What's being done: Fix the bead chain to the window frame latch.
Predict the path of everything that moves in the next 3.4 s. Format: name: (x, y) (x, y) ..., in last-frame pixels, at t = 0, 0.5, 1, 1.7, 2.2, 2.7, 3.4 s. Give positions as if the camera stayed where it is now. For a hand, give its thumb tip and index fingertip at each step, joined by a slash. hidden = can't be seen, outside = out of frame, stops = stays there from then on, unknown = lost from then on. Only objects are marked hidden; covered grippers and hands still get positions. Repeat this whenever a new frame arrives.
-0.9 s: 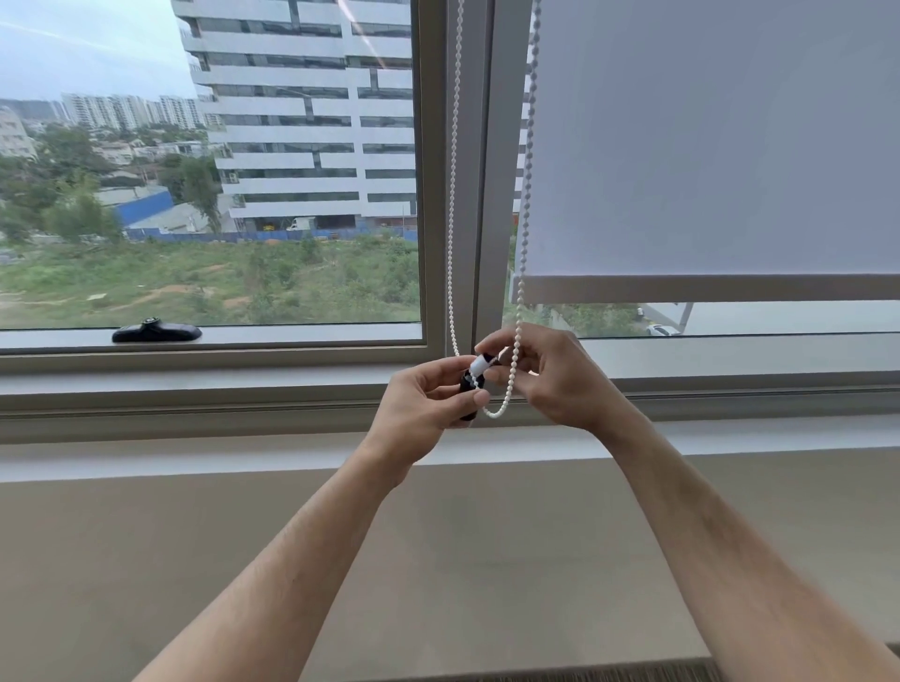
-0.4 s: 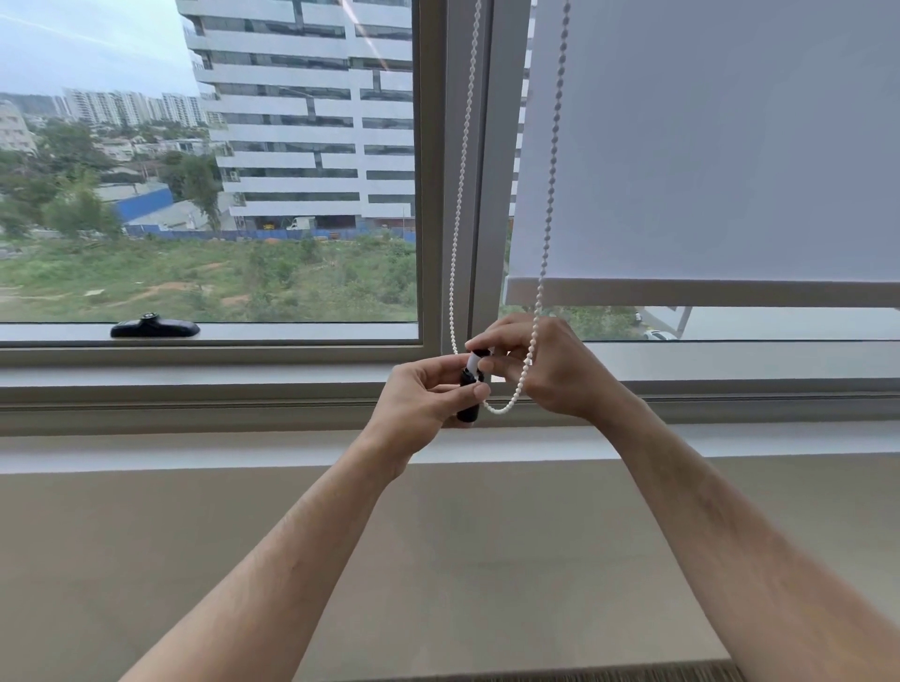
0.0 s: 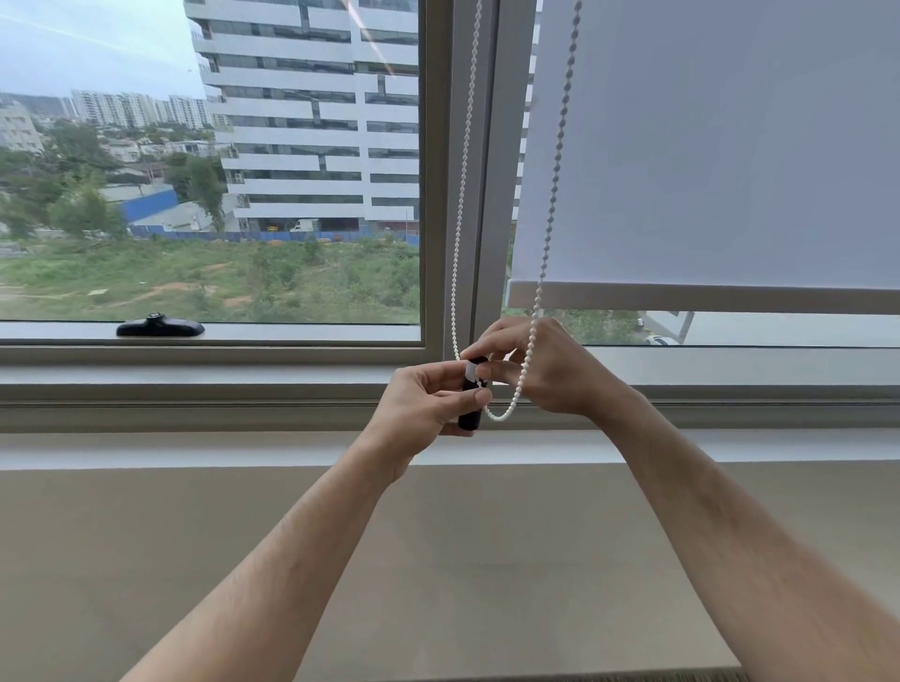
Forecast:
white bead chain: (539, 295) (525, 298) (554, 293) (566, 292) (531, 296) (496, 302) (486, 308)
black latch piece with white clip: (471, 394) (471, 404) (459, 407) (457, 404) (457, 410) (464, 436) (473, 458)
left hand: (491, 397)/(491, 377) (492, 404)/(491, 382) (471, 411)/(467, 375) (467, 410)/(439, 392) (469, 416)/(450, 392) (477, 445)/(458, 420) (483, 468)/(465, 447)
right hand: (475, 369)/(464, 358) (476, 381)/(468, 371) (473, 386)/(464, 371) (467, 378)/(464, 371) (470, 381)/(470, 359) (471, 424)/(467, 408) (477, 454)/(473, 438)

